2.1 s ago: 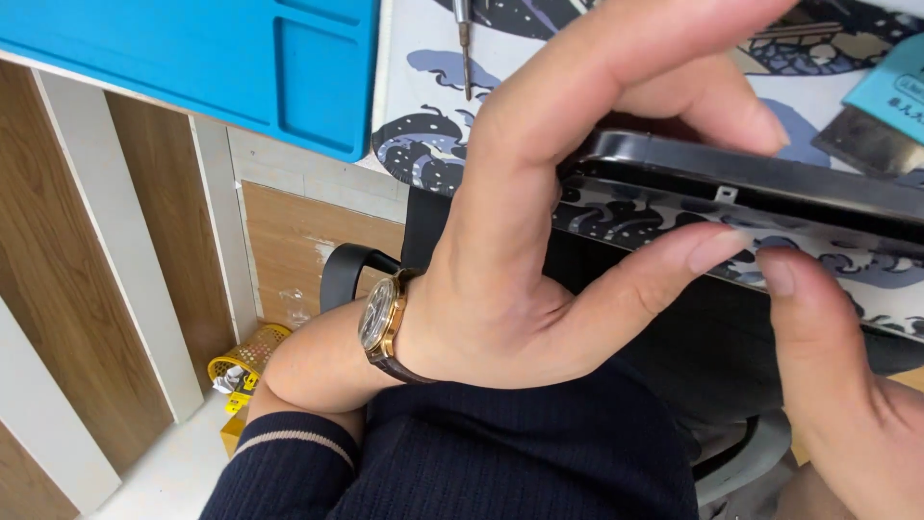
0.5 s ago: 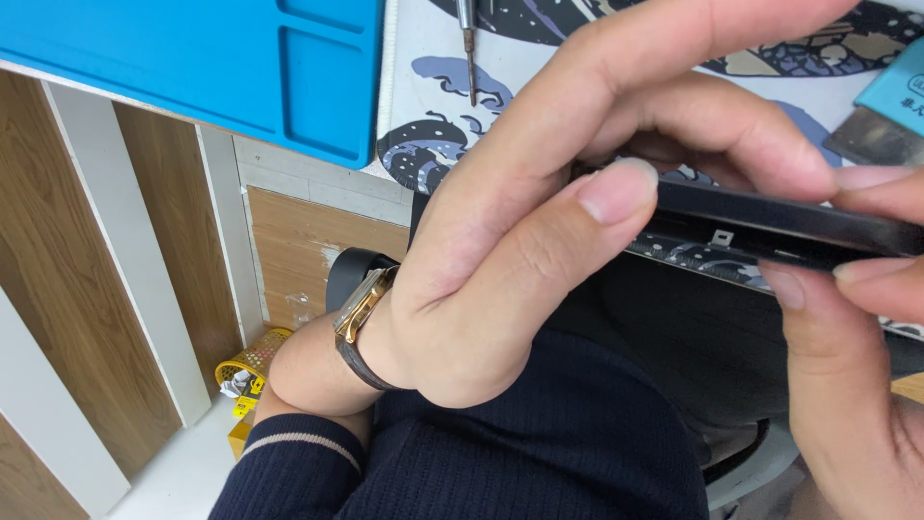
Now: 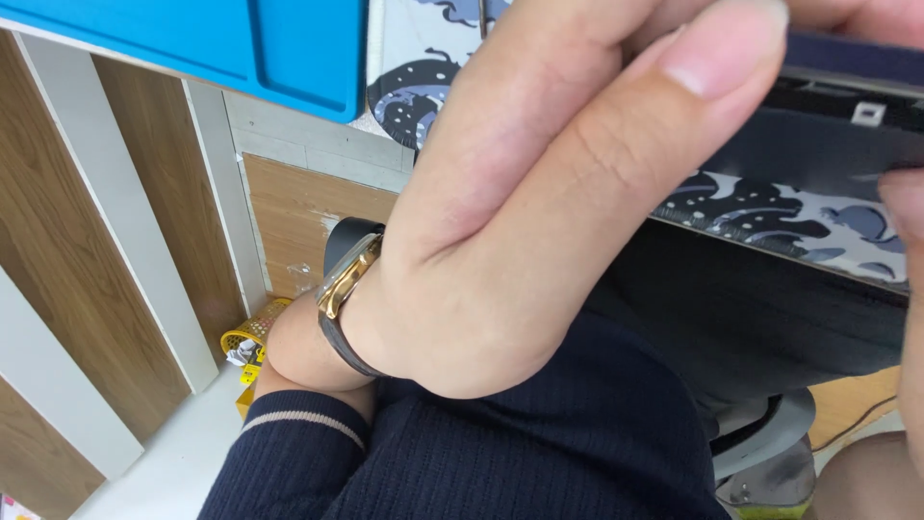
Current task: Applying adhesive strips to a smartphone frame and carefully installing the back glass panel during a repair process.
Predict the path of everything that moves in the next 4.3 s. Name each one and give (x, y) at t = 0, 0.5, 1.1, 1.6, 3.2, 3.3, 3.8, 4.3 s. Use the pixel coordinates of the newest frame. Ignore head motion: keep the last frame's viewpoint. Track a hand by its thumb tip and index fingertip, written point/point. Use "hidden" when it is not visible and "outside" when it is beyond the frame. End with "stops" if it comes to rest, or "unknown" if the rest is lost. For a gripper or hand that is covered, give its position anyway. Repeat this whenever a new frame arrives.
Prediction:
dark blue smartphone: (859, 94) (849, 103) (872, 248) (917, 281) outside hidden hidden hidden

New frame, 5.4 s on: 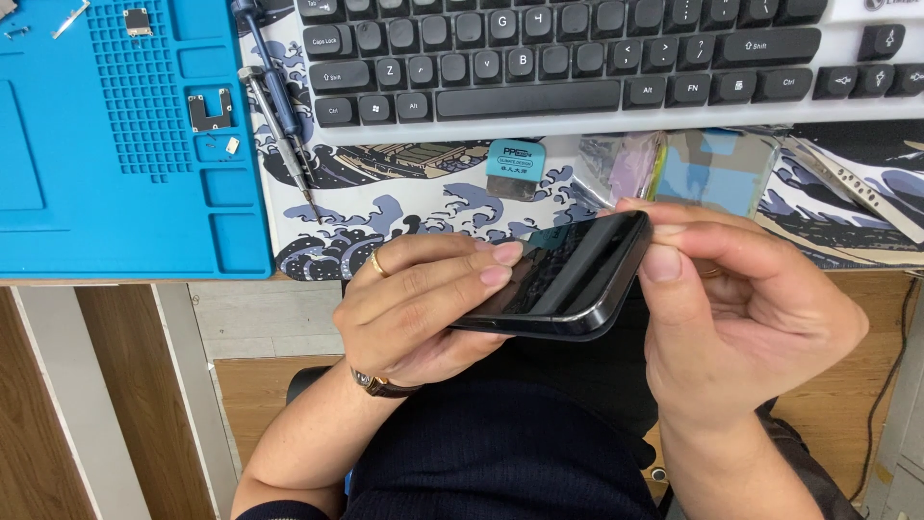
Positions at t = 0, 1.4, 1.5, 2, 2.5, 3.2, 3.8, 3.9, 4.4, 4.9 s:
dark blue smartphone: (541, 279) (537, 319) (539, 321) (537, 323) (534, 321) (533, 320) (533, 322) (533, 322) (527, 315) (457, 225)
left hand: (501, 333)/(498, 272) (507, 358)/(495, 313) (505, 366)/(498, 315) (505, 362)/(493, 315) (505, 359)/(493, 315) (506, 366)/(486, 319) (504, 371)/(484, 324) (503, 374)/(484, 322) (482, 363)/(472, 311) (413, 291)/(423, 248)
right hand: (658, 235)/(667, 240) (636, 276)/(627, 264) (633, 269)/(621, 266) (604, 262)/(595, 271) (583, 265)/(581, 274) (559, 284)/(545, 271) (537, 291)/(539, 277) (534, 295)/(538, 279) (569, 280)/(559, 271) (451, 343)/(492, 183)

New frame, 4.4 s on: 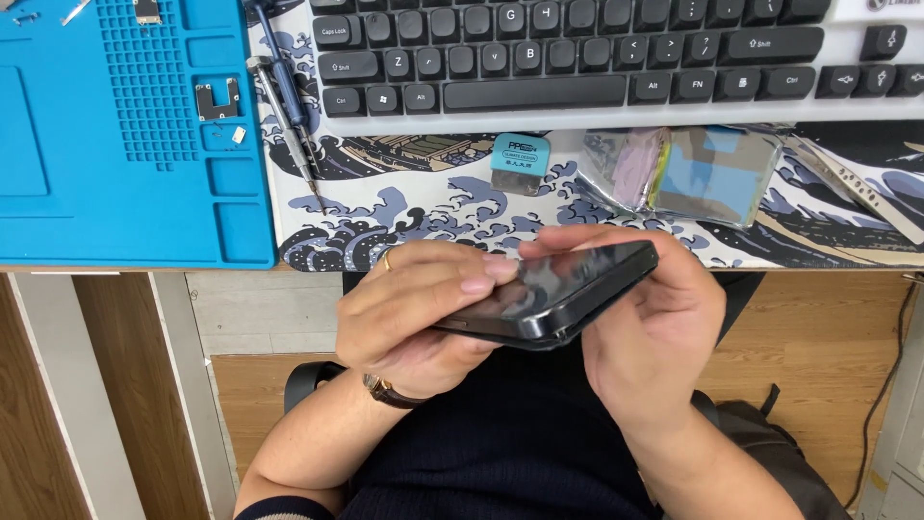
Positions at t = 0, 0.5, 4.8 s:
dark blue smartphone: (537, 293) (468, 202) (387, 256)
left hand: (492, 338)/(483, 287) (424, 265)/(434, 225) (403, 330)/(294, 206)
right hand: (579, 261)/(569, 252) (458, 324)/(503, 162) unknown

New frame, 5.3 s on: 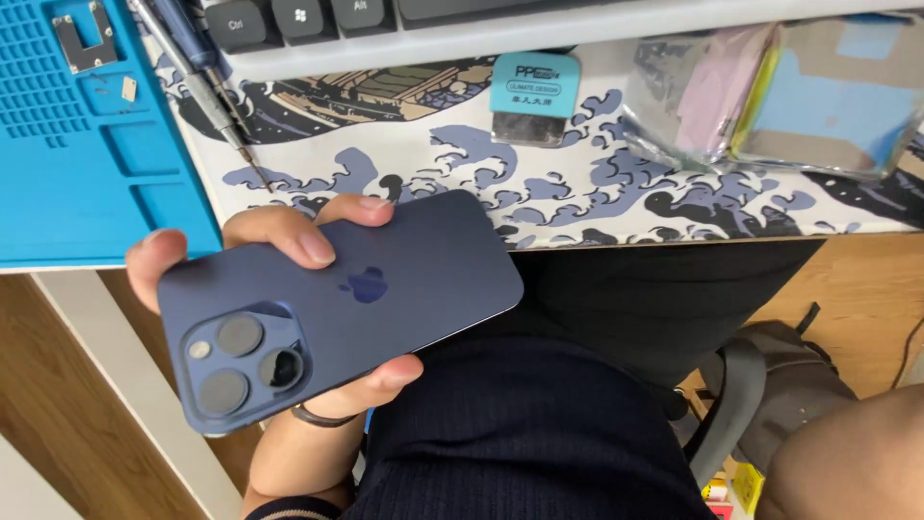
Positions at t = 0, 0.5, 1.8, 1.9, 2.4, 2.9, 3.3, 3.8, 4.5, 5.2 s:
dark blue smartphone: (346, 306) (319, 300) (335, 296) (334, 296) (332, 293) (332, 288) (330, 288) (330, 294) (344, 313) (376, 344)
metal tweezers: hidden (602, 352) (525, 327) (526, 325) (526, 324) (527, 324) (524, 325) (525, 331) (610, 344) (561, 405)
left hand: (399, 380)/(182, 247) (381, 376)/(139, 239) (404, 385)/(149, 221) (402, 385)/(156, 227) (399, 383)/(151, 229) (392, 380)/(155, 206) (389, 376)/(159, 204) (390, 375)/(159, 217) (384, 396)/(168, 200) (389, 438)/(233, 251)

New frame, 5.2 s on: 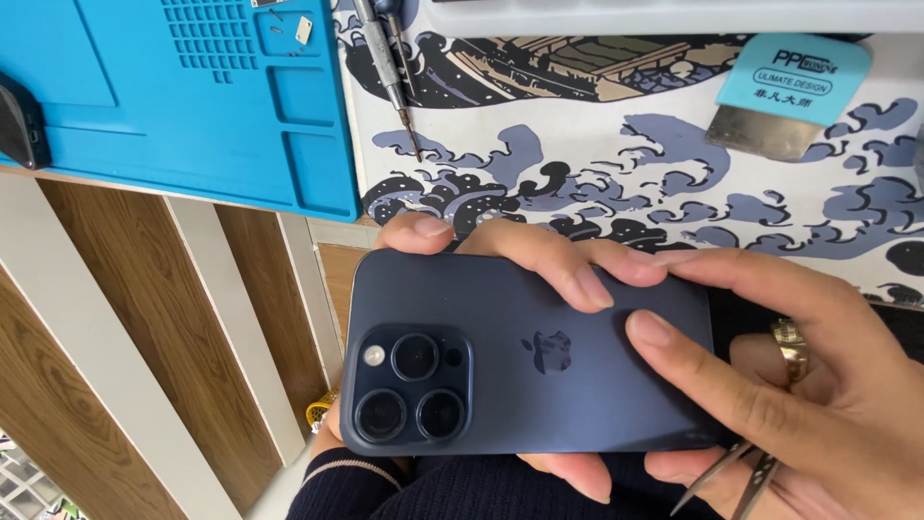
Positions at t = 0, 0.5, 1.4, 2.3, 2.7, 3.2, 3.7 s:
metal tweezers: (741, 474) (710, 485) hidden hidden hidden hidden hidden
left hand: (556, 478)/(446, 234) (524, 460)/(438, 258) (497, 156)/(466, 80) (564, 455)/(470, 243) (543, 458)/(476, 231) (502, 459)/(489, 193) (514, 478)/(524, 224)
right hand: (642, 335)/(663, 223) (641, 375)/(646, 243) (672, 480)/(641, 407) (654, 467)/(639, 428) (621, 456)/(626, 449) (649, 476)/(636, 478) (644, 489)/(631, 501)

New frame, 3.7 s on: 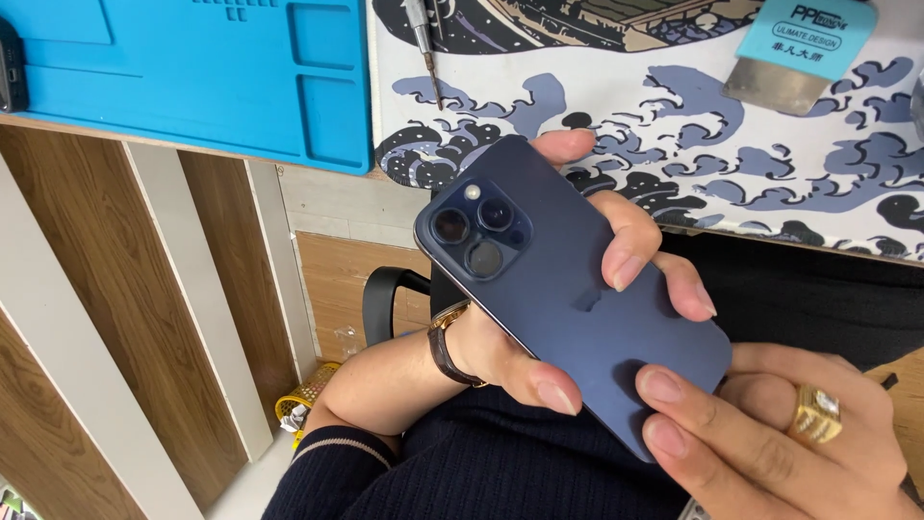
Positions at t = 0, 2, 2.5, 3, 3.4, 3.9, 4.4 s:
dark blue smartphone: (572, 296) (616, 301) (620, 310) (594, 349) (580, 345) (577, 339) (576, 374)
left hand: (565, 391)/(579, 147) (524, 308)/(626, 138) (513, 298)/(641, 146) (506, 425)/(592, 144) (501, 425)/(579, 144) (500, 410)/(570, 140) outside/(556, 135)

